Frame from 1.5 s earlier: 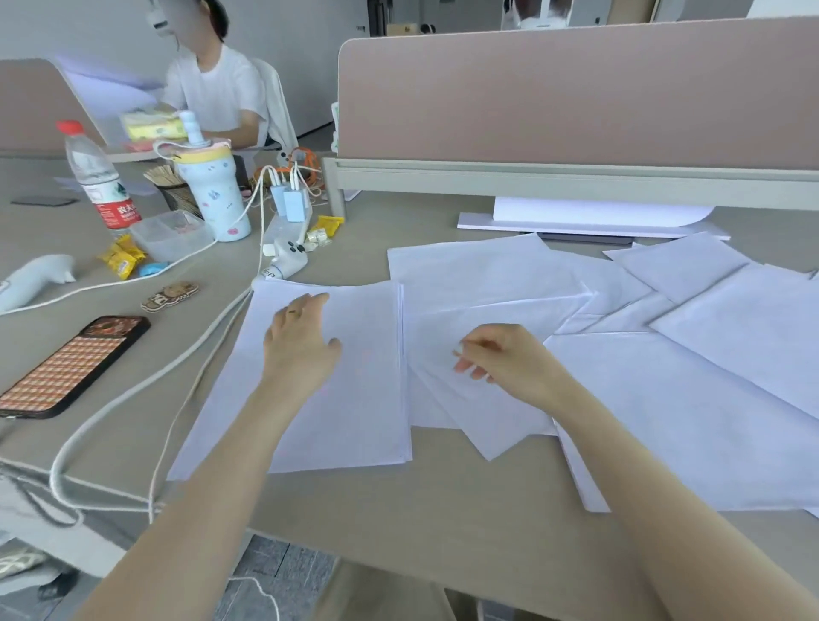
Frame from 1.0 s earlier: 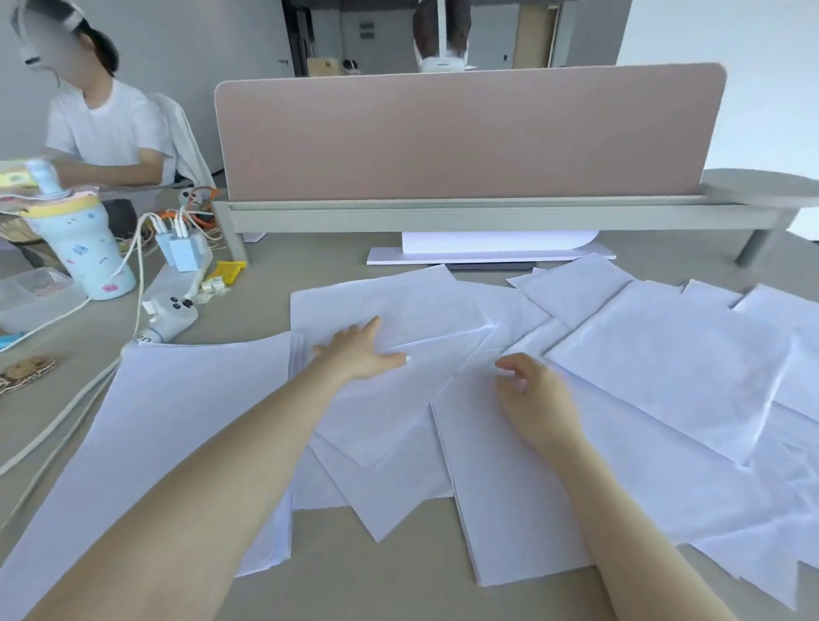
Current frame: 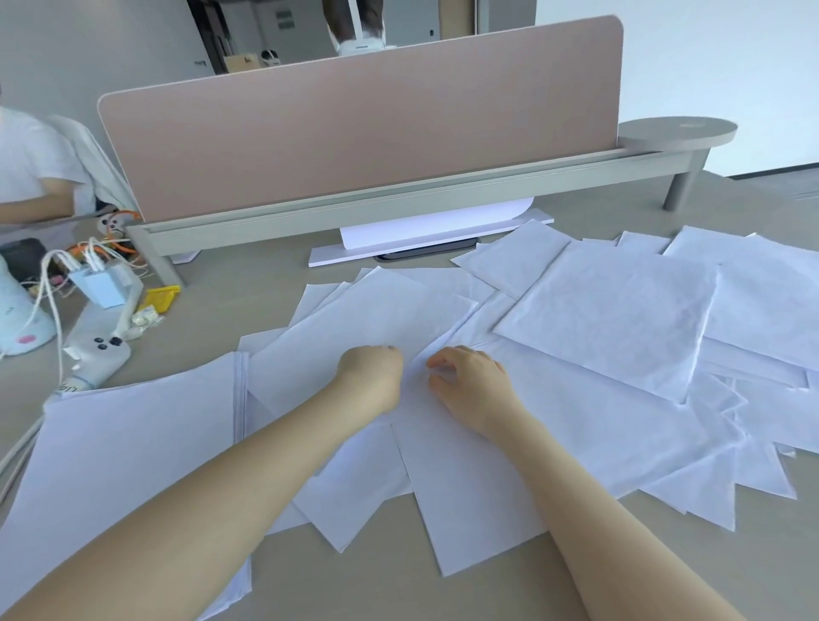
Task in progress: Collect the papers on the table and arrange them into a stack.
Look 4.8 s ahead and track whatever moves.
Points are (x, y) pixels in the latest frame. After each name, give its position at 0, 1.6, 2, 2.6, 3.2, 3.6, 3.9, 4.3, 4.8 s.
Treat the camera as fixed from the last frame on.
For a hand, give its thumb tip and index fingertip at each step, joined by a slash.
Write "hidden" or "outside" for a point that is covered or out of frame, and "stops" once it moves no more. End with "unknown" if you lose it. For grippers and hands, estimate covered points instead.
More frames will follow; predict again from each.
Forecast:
bunch of white paper sheets: (403, 365) (474, 409) (410, 375) (309, 322) (468, 329) (506, 393) (516, 390) (536, 350) (518, 171)
left hand: (377, 378)/(383, 368) (484, 328)/(464, 340) unknown
right hand: (437, 375)/(427, 361) (544, 377)/(546, 350) (563, 349)/(568, 327) (560, 380)/(562, 371) (613, 351)/(587, 362) (643, 363)/(671, 337) (629, 359)/(664, 329) (672, 349)/(706, 340) (688, 111)/(702, 90)

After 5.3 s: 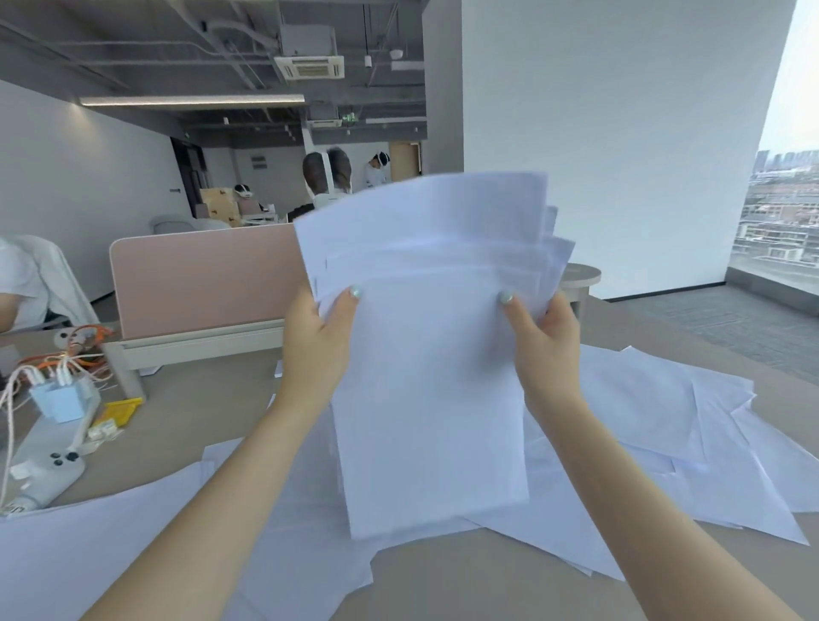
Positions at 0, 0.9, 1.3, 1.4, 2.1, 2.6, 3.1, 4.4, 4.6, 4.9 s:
bunch of white paper sheets: (433, 359) (404, 369) (403, 367) (382, 375) outside outside hidden hidden hidden hidden
left hand: (353, 282)/(358, 270) (346, 356)/(350, 350) (358, 409)/(365, 399) (329, 412)/(337, 400) outside (112, 592)/(117, 540) (352, 479)/(328, 449) (288, 471)/(265, 457) (301, 458)/(289, 445) (297, 456)/(286, 442)
right hand: (504, 290)/(503, 283) (474, 351)/(473, 381) (452, 398)/(445, 390) (436, 412)/(427, 401) (167, 591)/(174, 530) (204, 566)/(224, 520) (404, 475)/(412, 430) (330, 530)/(347, 464) (320, 531)/(339, 470) (331, 508)/(346, 476)

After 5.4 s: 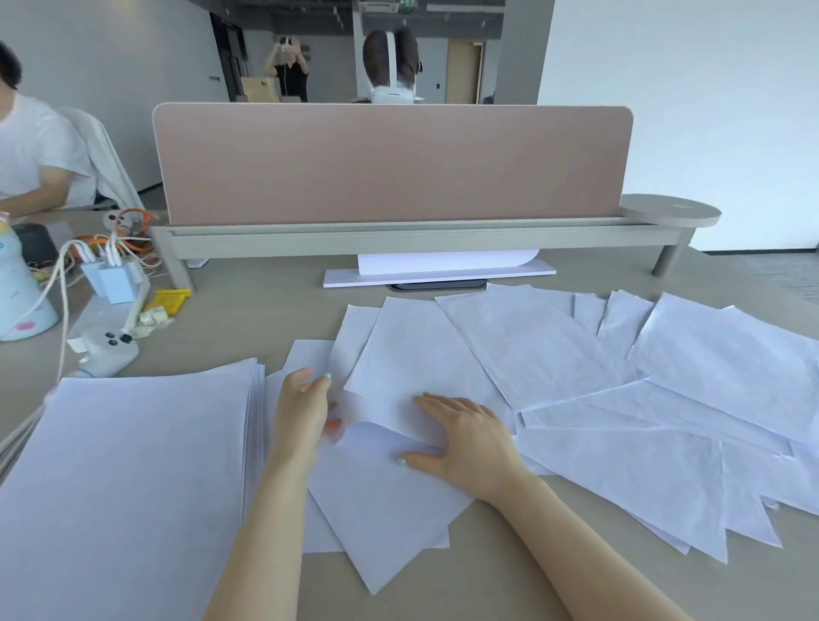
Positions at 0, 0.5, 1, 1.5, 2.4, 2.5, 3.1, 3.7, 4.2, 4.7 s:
bunch of white paper sheets: (403, 410) (402, 411) (436, 452) (459, 442) (467, 344) (521, 363) (599, 363) (600, 333) (692, 321) (731, 353)
left hand: (325, 378)/(316, 371) (343, 354)/(352, 374) (369, 354)/(350, 347) (354, 375)/(343, 379) (375, 360)/(383, 352) (419, 363)/(412, 355) (478, 345)/(471, 353) (481, 337)/(484, 324) (559, 323)/(567, 313) (604, 341)/(574, 317)
right hand: (400, 454)/(411, 389) (455, 407)/(433, 403) (450, 485)/(427, 459) (434, 494)/(421, 444) (544, 371)/(526, 390) (605, 351)/(575, 359) (600, 380)/(600, 369) (634, 355)/(628, 344) (785, 360)/(760, 375) (781, 352)/(789, 361)

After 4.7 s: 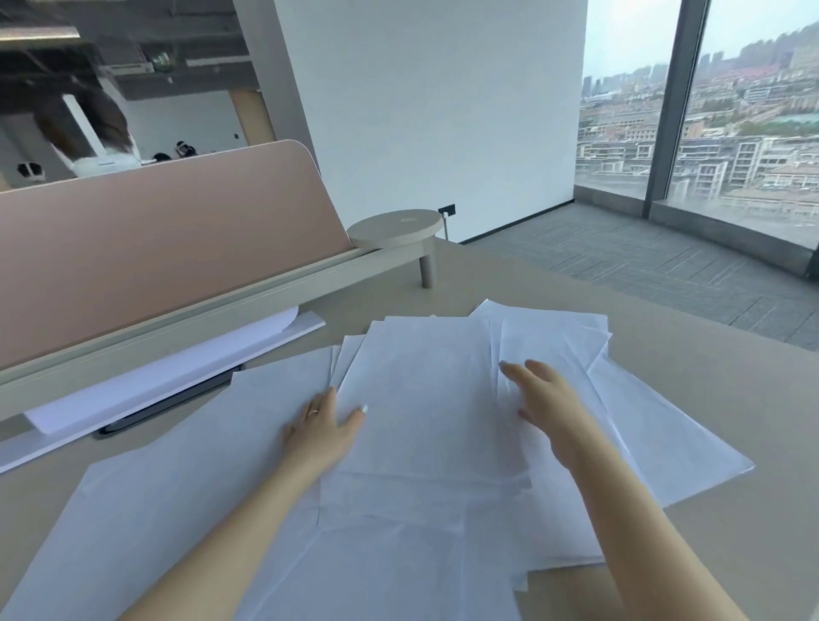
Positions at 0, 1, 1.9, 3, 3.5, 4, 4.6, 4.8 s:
bunch of white paper sheets: (422, 416) (407, 440) (366, 441) (79, 545) outside hidden hidden hidden
left hand: (360, 406)/(331, 384) (210, 495)/(177, 467) (196, 470)/(182, 445) outside/(10, 528) outside unknown
right hand: (500, 362)/(521, 357) (467, 446)/(442, 432) (424, 449)/(408, 443) (181, 489)/(199, 454) outside outside outside outside

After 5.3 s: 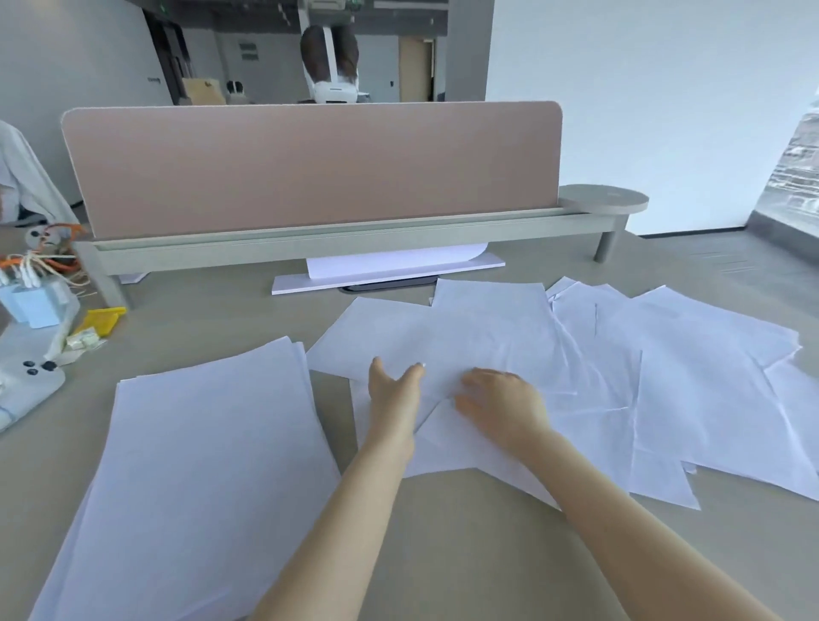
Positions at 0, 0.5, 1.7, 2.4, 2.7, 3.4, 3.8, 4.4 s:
bunch of white paper sheets: (473, 371) (483, 357) (538, 373) (485, 393) (470, 396) (490, 279) (483, 285) (485, 294)
left hand: (420, 361)/(376, 353) (412, 354)/(351, 354) (503, 339)/(482, 310) (414, 320)/(401, 326) (421, 333)/(403, 346) (413, 274)/(418, 262) (403, 236)/(393, 216) (403, 322)/(400, 303)
right hand: (462, 393)/(471, 395) (446, 378)/(446, 388) (611, 351)/(608, 342) (570, 372)/(557, 338) (558, 378)/(541, 339) (550, 287)/(547, 287) (560, 252)/(558, 247) (555, 315)/(532, 319)

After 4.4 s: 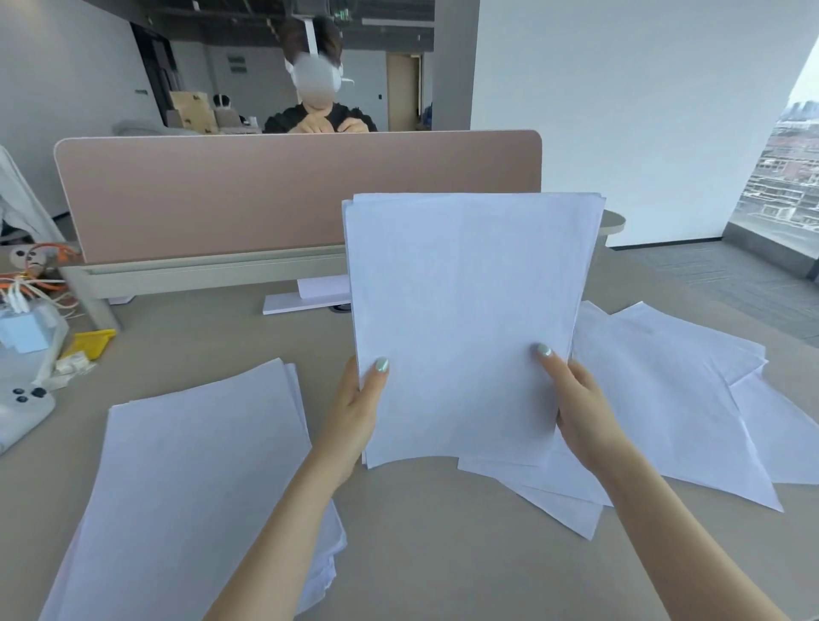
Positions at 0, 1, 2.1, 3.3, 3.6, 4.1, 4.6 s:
thick stack of white paper: (192, 493) (207, 517) (364, 353) stops
bunch of white paper sheets: (467, 327) (213, 500) hidden hidden hidden hidden hidden
bunch of white paper sheets: (653, 403) (653, 403) (653, 403) (558, 356) (559, 365) (573, 375) (564, 374)
left hand: (390, 354)/(386, 334) (97, 546)/(77, 499) (473, 412)/(454, 377) (513, 344)/(518, 336) (515, 335)/(513, 328) (522, 350)/(516, 351) (497, 358)/(507, 362)
right hand: (534, 345)/(513, 348) (305, 475)/(299, 421) (579, 387)/(602, 361) (658, 397)/(663, 385) (638, 406)/(649, 384) (633, 401)/(645, 382) (642, 390)/(664, 374)

